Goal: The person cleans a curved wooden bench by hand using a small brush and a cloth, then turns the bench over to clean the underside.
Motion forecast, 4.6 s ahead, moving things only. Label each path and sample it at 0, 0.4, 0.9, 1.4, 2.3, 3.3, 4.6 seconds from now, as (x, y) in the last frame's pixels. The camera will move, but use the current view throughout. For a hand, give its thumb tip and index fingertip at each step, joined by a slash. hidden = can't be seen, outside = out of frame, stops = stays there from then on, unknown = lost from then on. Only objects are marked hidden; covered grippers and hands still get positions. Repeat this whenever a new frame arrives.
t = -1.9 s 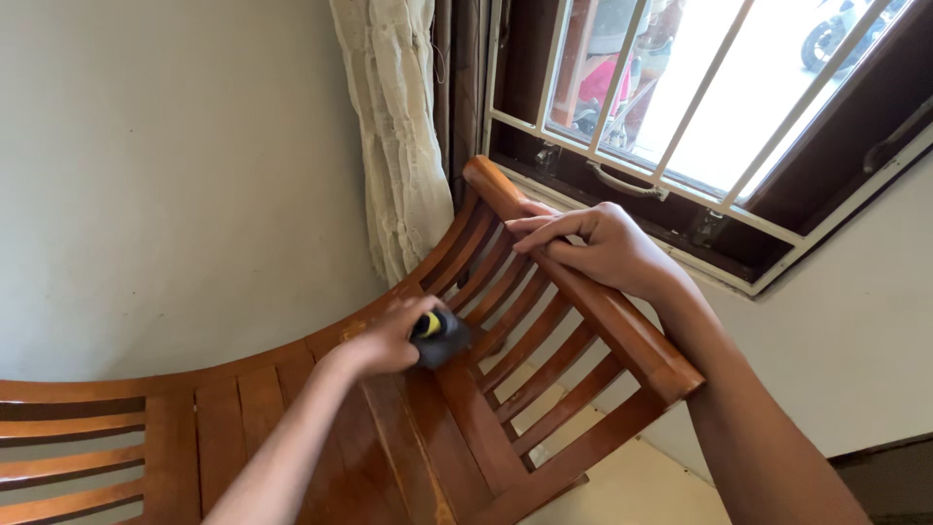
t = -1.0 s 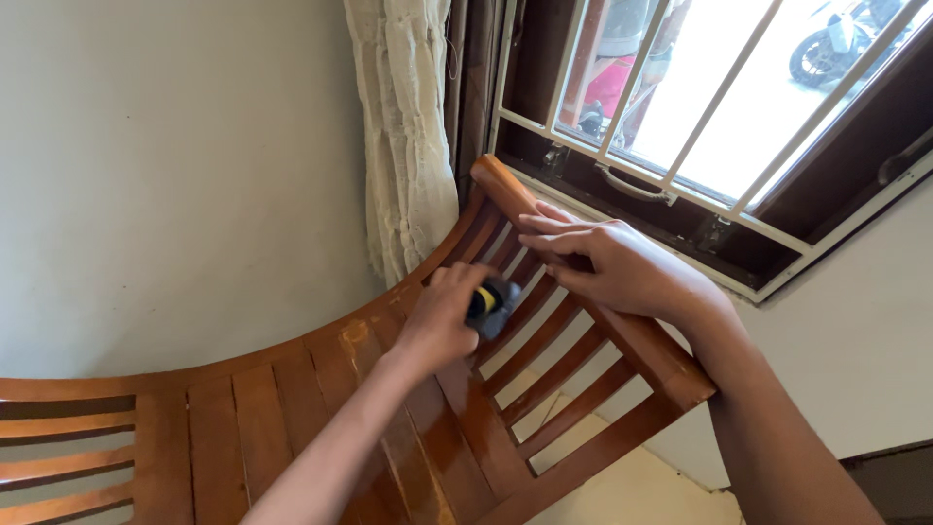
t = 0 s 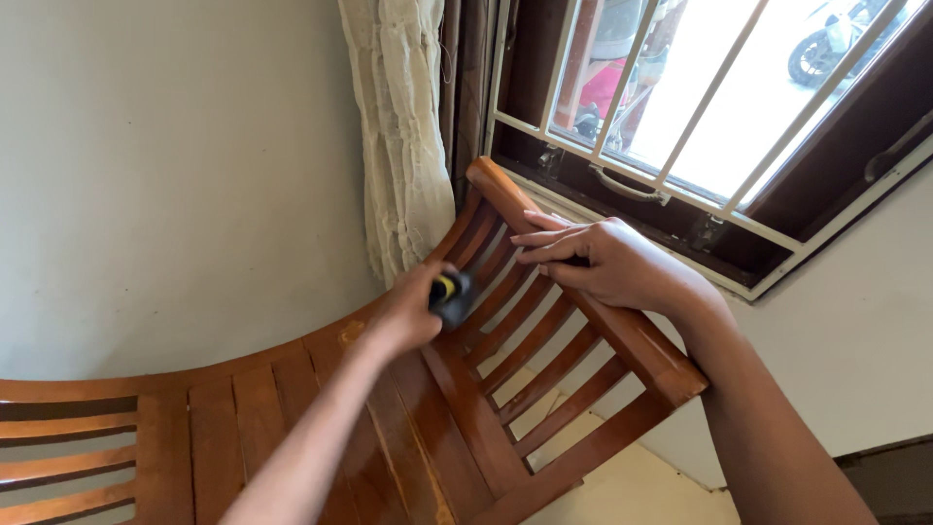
dark gray cloth wrapped around a yellow and black brush: (450, 295) (498, 258) (471, 378) (416, 295) (452, 370) (501, 370) (494, 301)
left hand: (442, 318)/(456, 273) (498, 283)/(487, 229) (440, 391)/(491, 361) (414, 320)/(406, 270) (426, 386)/(471, 360) (467, 389)/(518, 349) (475, 329)/(493, 273)

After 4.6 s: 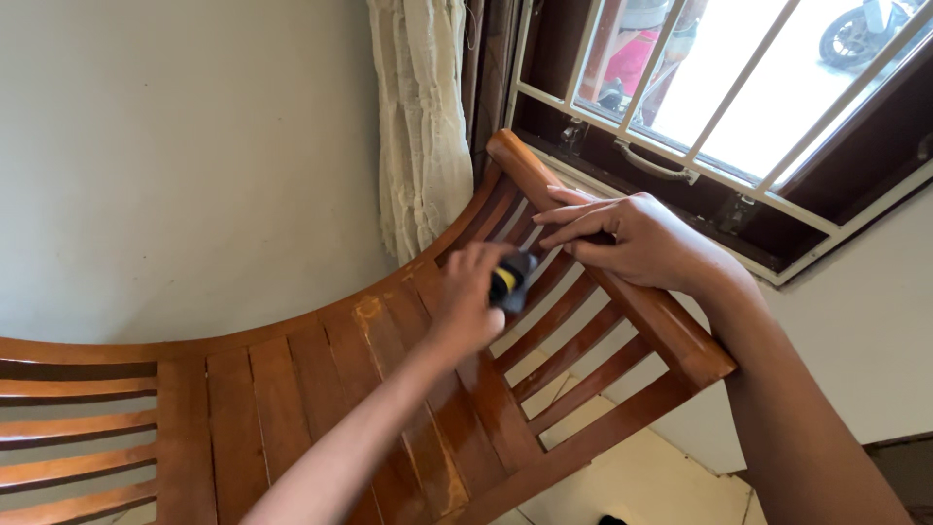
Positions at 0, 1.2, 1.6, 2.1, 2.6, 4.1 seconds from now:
dark gray cloth wrapped around a yellow and black brush: (510, 281) (489, 272) (527, 344) (463, 355) (453, 266) (426, 281)
left hand: (491, 309)/(510, 253) (477, 314)/(488, 247) (515, 366)/(545, 316) (434, 368)/(480, 340) (449, 290)/(452, 237) (421, 300)/(423, 260)

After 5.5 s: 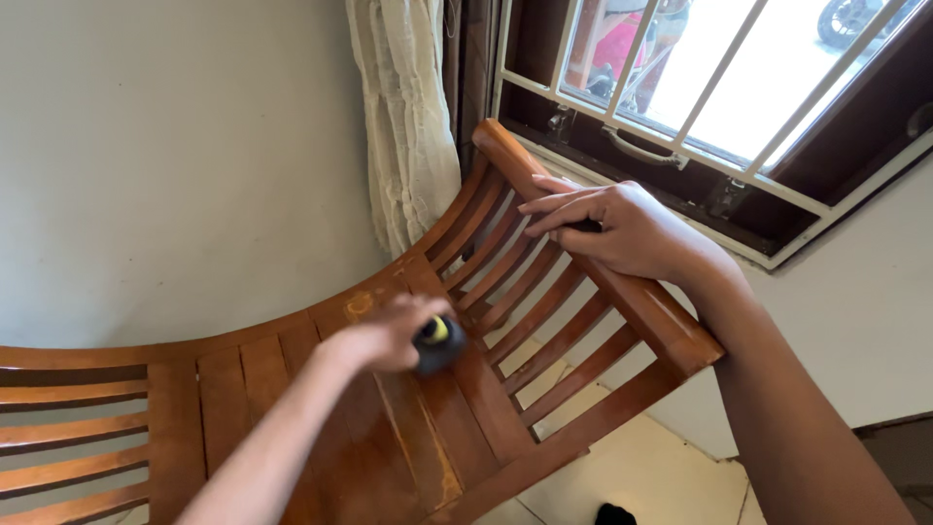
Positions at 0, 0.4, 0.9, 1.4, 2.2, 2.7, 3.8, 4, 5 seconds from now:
dark gray cloth wrapped around a yellow and black brush: (439, 341) (437, 268) (528, 323) (451, 361) (487, 266) (539, 363) (485, 273) (510, 294) (425, 289)
left hand: (417, 357)/(452, 336) (437, 289)/(435, 243) (517, 354)/(538, 298) (403, 365)/(467, 350) (473, 289)/(485, 237) (524, 385)/(557, 335) (468, 303)/(481, 248) (496, 329)/(512, 269) (417, 305)/(423, 270)

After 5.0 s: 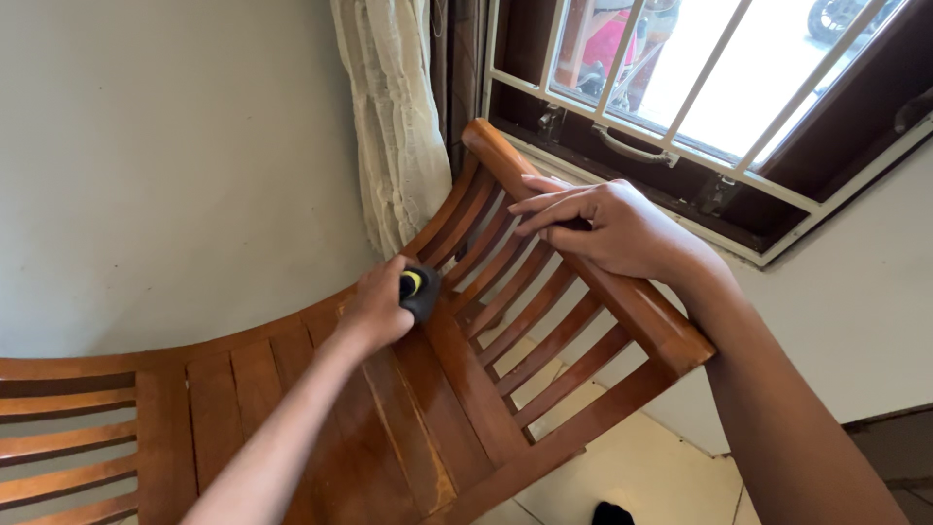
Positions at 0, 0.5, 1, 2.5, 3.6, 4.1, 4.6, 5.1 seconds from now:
dark gray cloth wrapped around a yellow and black brush: (418, 290) (500, 299) (478, 368) (479, 359) (517, 246) (464, 350) (437, 392) (414, 441)
left hand: (410, 306)/(416, 271) (489, 333)/(502, 269) (440, 382)/(492, 352) (447, 373)/(494, 335) (510, 276)/(498, 216) (439, 370)/(455, 317) (435, 409)/(414, 343) (406, 460)/(386, 385)
right hand: (556, 238)/(520, 231) (560, 236)/(524, 231) (559, 237)/(523, 232) (559, 241)/(524, 236) (523, 208)/(499, 181) (534, 245)/(524, 217) (448, 452)/(404, 342) (412, 429)/(407, 384)

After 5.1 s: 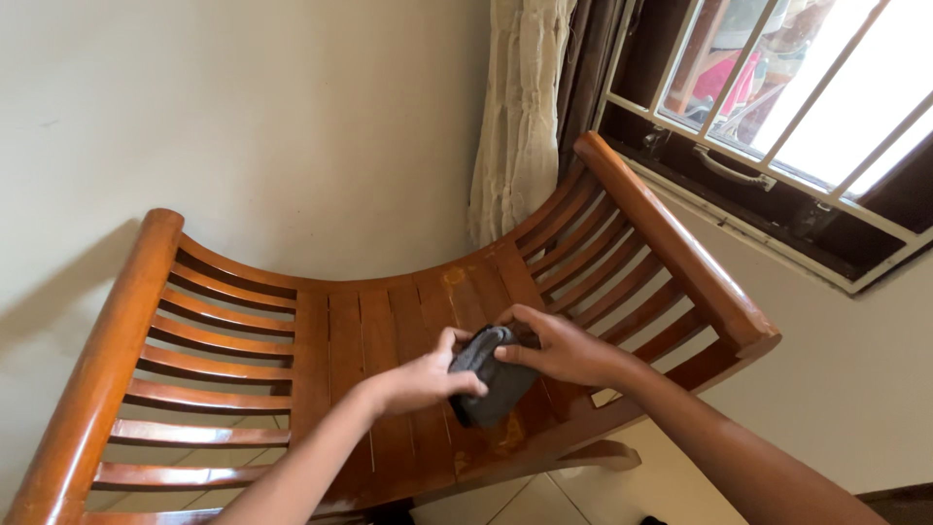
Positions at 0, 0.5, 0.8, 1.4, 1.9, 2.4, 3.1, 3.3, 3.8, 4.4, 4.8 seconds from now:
dark gray cloth wrapped around a yellow and black brush: (491, 378) (490, 383) (502, 375) (511, 337) (493, 442) (518, 415) (549, 422) (600, 399) (559, 387) (561, 359) (534, 306)
left hand: (485, 389)/(469, 337) (477, 337)/(488, 346) (506, 364)/(501, 350) (485, 390)/(462, 325) (444, 425)/(447, 359) (465, 404)/(467, 342) (498, 394)/(498, 330) (498, 394)/(497, 331) (493, 391)/(492, 330) stops
right hand: (498, 359)/(494, 330) (496, 369)/(502, 353) (506, 341)/(511, 332) (530, 366)/(512, 319) (522, 436)/(470, 410) (553, 414)/(501, 395) (582, 423)/(531, 404) (615, 394)/(571, 387) (582, 380)/(538, 372) (580, 350)/(535, 337) (559, 310)/(514, 277)

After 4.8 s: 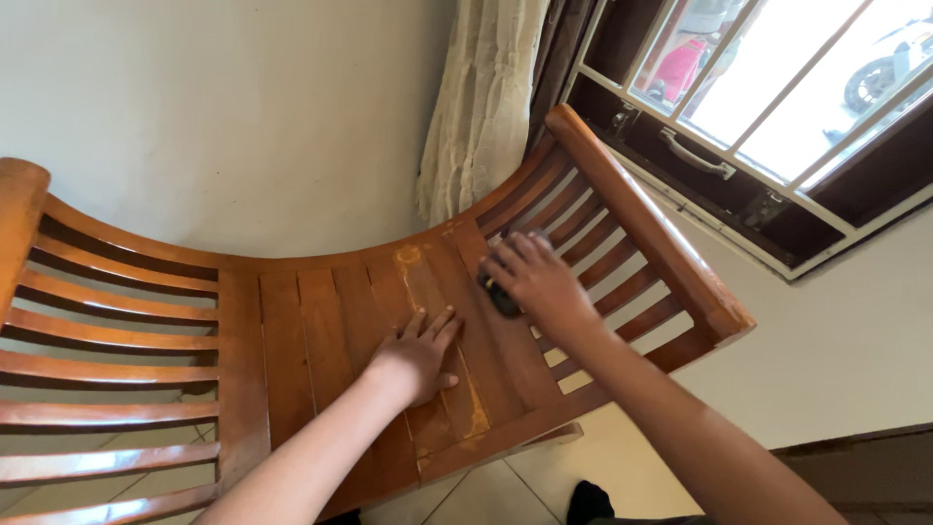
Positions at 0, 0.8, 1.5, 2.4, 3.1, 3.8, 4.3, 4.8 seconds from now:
dark gray cloth wrapped around a yellow and black brush: (504, 289) (493, 310) (517, 329) (541, 330) (517, 333) (523, 356) (518, 361) (516, 353)
right hand: (530, 293)/(484, 258) (518, 304)/(475, 286) (546, 337)/(499, 310) (562, 324)/(525, 300) (537, 335)/(518, 301) (544, 363)/(502, 323) (538, 359)/(499, 326) (538, 367)/(493, 329)

